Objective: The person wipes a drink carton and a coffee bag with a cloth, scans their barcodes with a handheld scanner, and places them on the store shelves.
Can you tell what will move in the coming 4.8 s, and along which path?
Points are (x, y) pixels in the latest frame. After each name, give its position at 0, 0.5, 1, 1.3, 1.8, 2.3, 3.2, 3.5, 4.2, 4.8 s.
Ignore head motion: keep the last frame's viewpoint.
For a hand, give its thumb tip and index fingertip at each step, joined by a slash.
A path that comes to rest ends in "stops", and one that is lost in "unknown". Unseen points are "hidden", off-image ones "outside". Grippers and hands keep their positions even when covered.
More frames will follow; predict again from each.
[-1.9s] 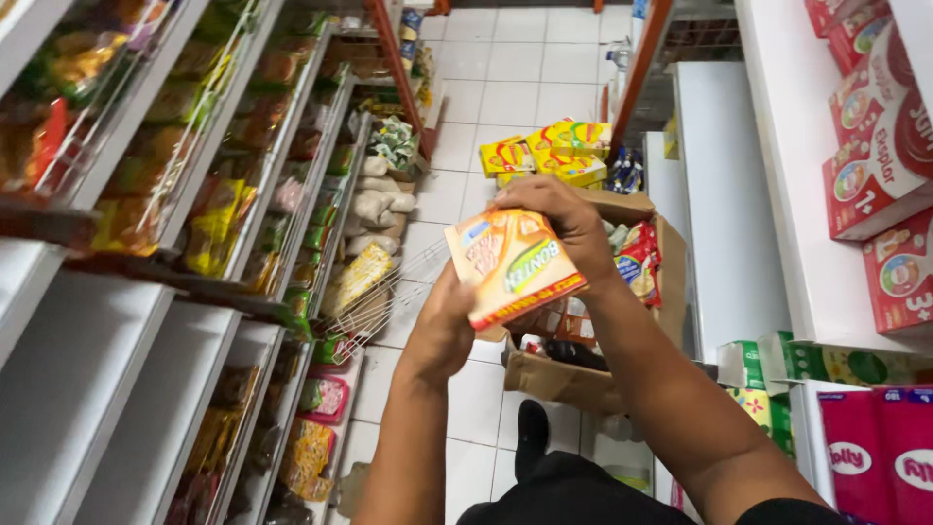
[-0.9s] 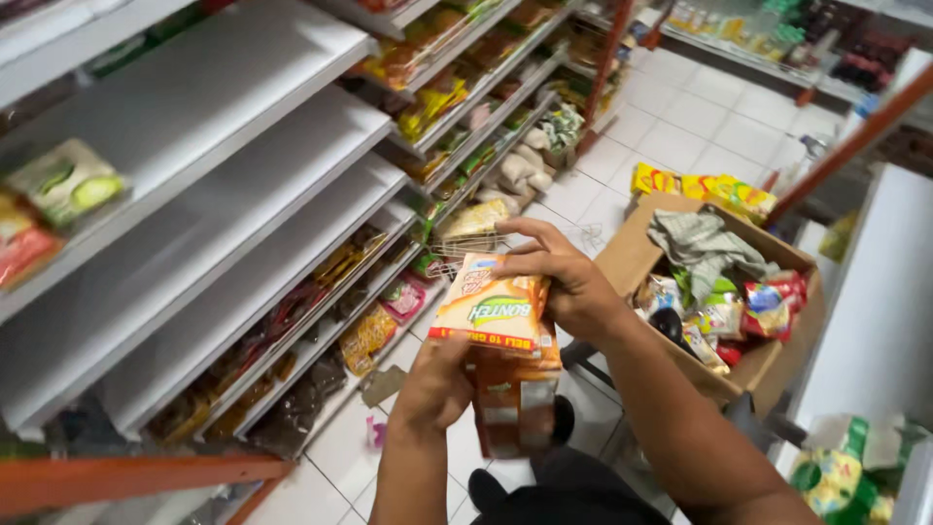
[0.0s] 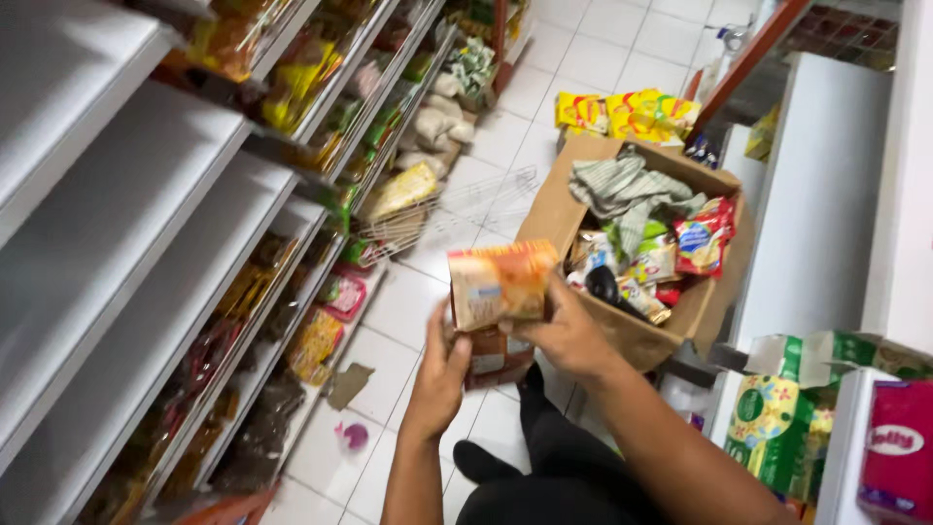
orange Bonteh drink sachet strip: (500, 289) (525, 258) (515, 221) (444, 239) (424, 265) (382, 288) (276, 343) (332, 357) (240, 344) (109, 310)
green and white checked cloth: (630, 193) (630, 193) (630, 193) (630, 193) (586, 207) (434, 269) (357, 351) (351, 306) (302, 305) (294, 319)
left hand: (460, 337)/(459, 300) (466, 274)/(510, 258) (530, 241)/(485, 199) (432, 234)/(434, 229) (391, 269)/(390, 251) (400, 306)/(381, 283) (255, 387)/(262, 344) (318, 367)/(324, 345) (230, 371)/(251, 334) (177, 386)/(162, 337)
right hand: (500, 322)/(501, 265) (550, 249)/(533, 214) (533, 263)/(526, 264) (577, 209)/(585, 186) (599, 196)/(599, 192) (402, 260)/(382, 230) (346, 361)/(301, 333) (335, 306)/(285, 283) (269, 259)/(256, 251) (252, 329)/(248, 323)

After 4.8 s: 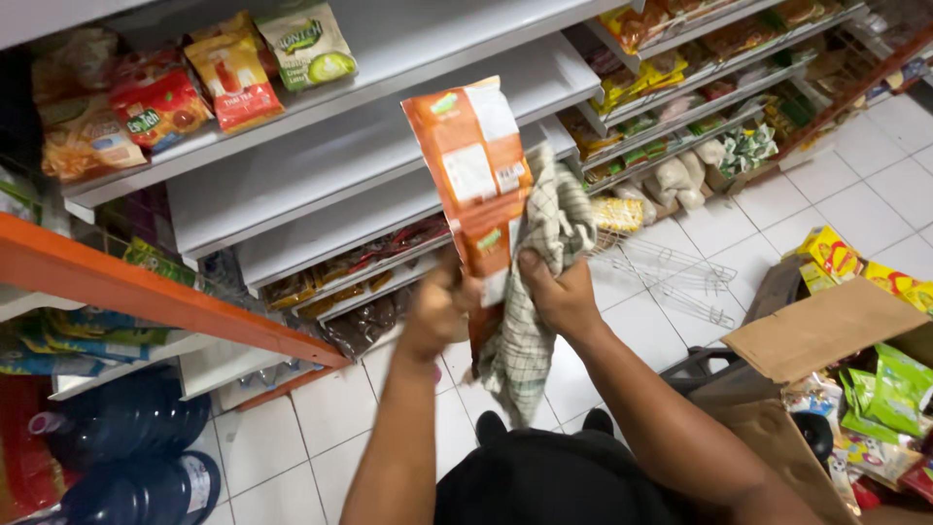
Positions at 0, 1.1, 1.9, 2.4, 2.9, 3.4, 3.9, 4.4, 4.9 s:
orange Bonteh drink sachet strip: (474, 175) (414, 241) (448, 236) (449, 259) (461, 250) (466, 277) (443, 255) (498, 282) (448, 287)
green and white checked cloth: (539, 277) (453, 287) (493, 281) (518, 347) (478, 317) (512, 315) (511, 261) (532, 257) (516, 356)
left hand: (473, 270)/(475, 221) (434, 285)/(451, 262) (437, 289)/(474, 252) (410, 240)/(424, 219) (445, 266)/(481, 244) (426, 248)/(433, 233) (440, 273)/(468, 240) (487, 294)/(490, 262) (442, 302)/(442, 258)
right hand: (517, 262)/(512, 254) (442, 316)/(460, 243) (475, 323)/(491, 258) (498, 311)/(489, 271) (488, 325)/(494, 269) (504, 320)/(489, 289) (488, 302)/(489, 258) (534, 218)/(525, 213) (511, 317)/(503, 320)

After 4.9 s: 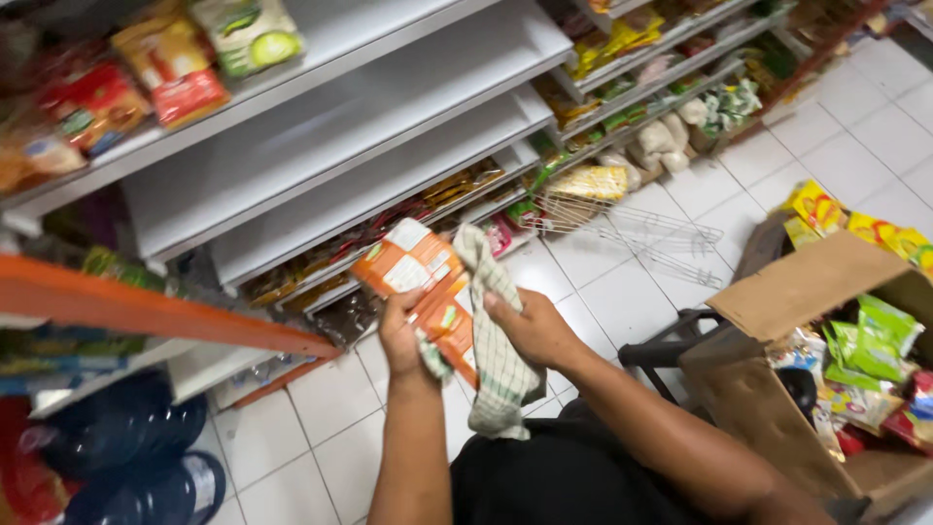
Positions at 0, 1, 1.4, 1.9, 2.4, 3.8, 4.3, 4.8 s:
orange Bonteh drink sachet strip: (418, 277) (579, 253) (645, 311) (655, 344) (585, 283) (625, 299) (640, 244) (648, 268)
green and white checked cloth: (499, 338) (584, 341) (716, 318) (707, 294) (620, 342) (678, 331) (687, 309) (697, 334)
left hand: (414, 294)/(410, 248) (562, 268)/(595, 250) (668, 311)/(670, 303) (638, 354)/(659, 326) (560, 327)/(563, 303) (621, 308)/(644, 290) (611, 256)/(647, 232) (626, 279)/(637, 262)
right hand: (490, 300)/(483, 303) (621, 396)/(608, 363) (704, 297)/(704, 265) (699, 319)/(688, 268) (634, 350)/(621, 325) (664, 302)/(655, 266) (647, 355)/(652, 308) (684, 295)/(678, 282)

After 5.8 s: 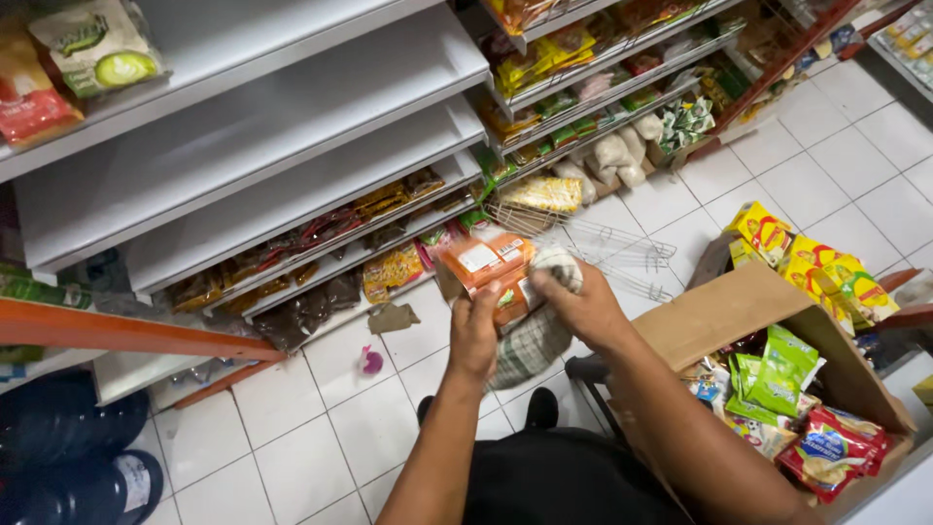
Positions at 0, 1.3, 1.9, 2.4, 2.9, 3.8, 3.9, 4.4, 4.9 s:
orange Bonteh drink sachet strip: (488, 268) (464, 246) (502, 294) (551, 287) (599, 262) (484, 263) (465, 263) (358, 240) (319, 256)
green and white checked cloth: (536, 324) (519, 337) (538, 249) (694, 339) (805, 354) stops
left hand: (487, 284)/(498, 262) (461, 273)/(480, 254) (517, 312)/(523, 287) (547, 289)/(548, 277) (596, 275)/(597, 265) (469, 300)/(467, 262) (455, 290)/(452, 258) (344, 251)/(348, 235) (239, 268)/(315, 245)
right hand: (543, 283)/(530, 268) (509, 287)/(503, 264) (532, 271)/(552, 232) (835, 328)/(827, 326) (669, 324)/(670, 287) (484, 232)/(469, 220) (467, 217)/(446, 207) (384, 255)/(369, 240) (327, 257)/(309, 221)

